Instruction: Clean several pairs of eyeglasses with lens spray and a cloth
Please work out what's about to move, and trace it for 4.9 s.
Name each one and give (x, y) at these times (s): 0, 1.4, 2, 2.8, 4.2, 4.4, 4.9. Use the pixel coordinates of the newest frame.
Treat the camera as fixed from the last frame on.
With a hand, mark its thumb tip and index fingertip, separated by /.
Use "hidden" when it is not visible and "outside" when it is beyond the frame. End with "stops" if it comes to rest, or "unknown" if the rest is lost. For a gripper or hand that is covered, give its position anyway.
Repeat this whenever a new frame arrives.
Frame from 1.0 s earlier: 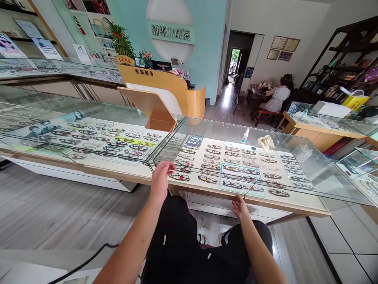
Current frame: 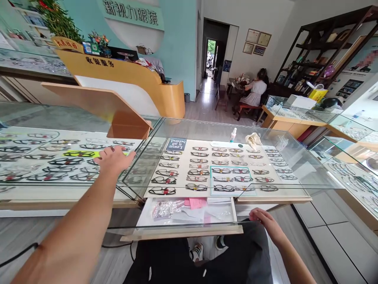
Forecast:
thin reddish-frame eyeglasses: (220, 149) (220, 149) (220, 149) (217, 151) (202, 146) (208, 135) (208, 134)
left hand: (138, 153)/(124, 152) (136, 146)/(118, 148) (134, 146)/(117, 147) stops
right hand: (255, 212)/(251, 217) (190, 169)/(190, 165) (217, 155)/(217, 152) (214, 150)/(215, 148) (203, 153)/(204, 148) (207, 140)/(210, 138) (208, 136)/(210, 138)

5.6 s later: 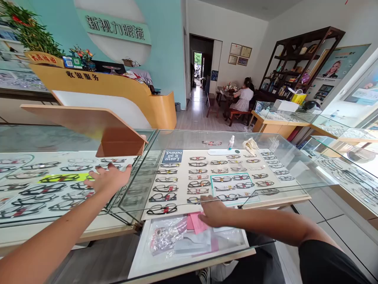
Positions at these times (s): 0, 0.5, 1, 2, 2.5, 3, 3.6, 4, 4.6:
black oval-frame eyeglasses: (219, 162) (219, 162) (216, 162) (186, 231) (211, 152) (209, 148) (214, 147) stops
right hand: (198, 216)/(200, 203) (215, 169)/(220, 163) (216, 165)/(218, 163) (196, 252)/(193, 233) (213, 160)/(214, 157) (211, 154)/(212, 151) (204, 191)/(199, 191) (216, 202)/(215, 195) (217, 174)/(220, 171)

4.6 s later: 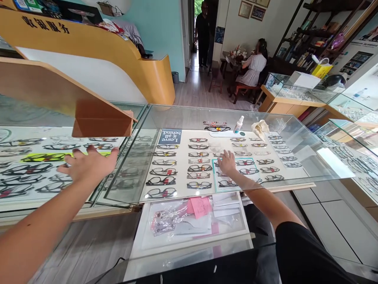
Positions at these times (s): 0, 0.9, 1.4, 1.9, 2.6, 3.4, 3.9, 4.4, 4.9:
pale clear-frame eyeglasses: (221, 154) (208, 167) (193, 200) (215, 135) (219, 135) stops
brown-frame eyeglasses: (224, 164) (224, 164) (224, 164) (224, 164) (224, 164) (224, 164) (221, 170) (202, 223) (218, 143)
right hand: (218, 158)/(222, 154) (208, 178)/(207, 168) (206, 223)/(195, 196) (213, 143)/(218, 136) (214, 245)/(209, 224) (220, 172)/(224, 166) (219, 182)/(220, 170) (223, 248)/(207, 220) (219, 154)/(219, 146)

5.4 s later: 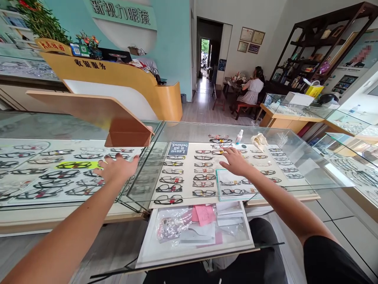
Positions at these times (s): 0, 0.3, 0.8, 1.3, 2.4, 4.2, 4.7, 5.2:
dark eyeglasses with yellow tag: (229, 182) (229, 182) (229, 182) (227, 182) (219, 152) (222, 152) stops
black-frame eyeglasses: (232, 192) (232, 192) (232, 192) (232, 192) (232, 192) hidden (219, 174) (219, 166)
right hand: (220, 163)/(221, 156) (222, 229)/(215, 215) (231, 196)/(232, 189) (229, 191)/(231, 187) (222, 166)/(223, 162) unknown

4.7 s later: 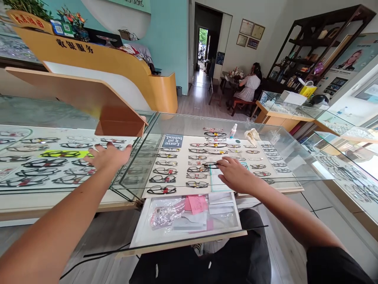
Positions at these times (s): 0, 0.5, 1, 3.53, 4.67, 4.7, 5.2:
black-frame eyeglasses: (211, 165) (212, 158) (218, 159) stops
left hand: (132, 144)/(110, 147) (131, 144)/(111, 145) (141, 148)/(140, 148) outside (123, 158)/(106, 151) stops
right hand: (219, 177)/(216, 172) (216, 168)/(217, 163) (250, 165)/(251, 159) (253, 166)/(251, 164) (201, 193)/(202, 191) (200, 190)/(201, 188) (196, 185)/(197, 184)

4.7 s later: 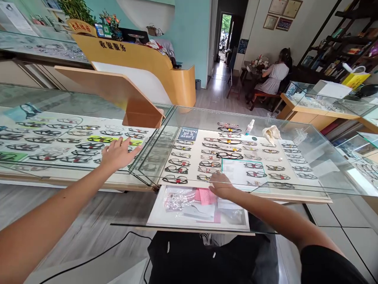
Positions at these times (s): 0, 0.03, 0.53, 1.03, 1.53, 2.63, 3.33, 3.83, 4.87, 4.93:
black eyeglasses with yellow tag: (206, 178) (206, 178) (205, 179) (198, 190) (191, 161) (187, 151) stops
pink-frame eyeglasses: (207, 170) (207, 170) (207, 170) (207, 170) (207, 170) (207, 170) (205, 172) (169, 202) (199, 145) (201, 145)
right hand: (210, 187)/(211, 185) (210, 184)/(211, 182) (206, 179)/(207, 177) (202, 191)/(203, 189) (199, 164)/(201, 162) (179, 194)/(180, 195) (207, 182)/(206, 172) (179, 223)/(172, 202) (196, 157)/(197, 149) (189, 166)/(190, 157)

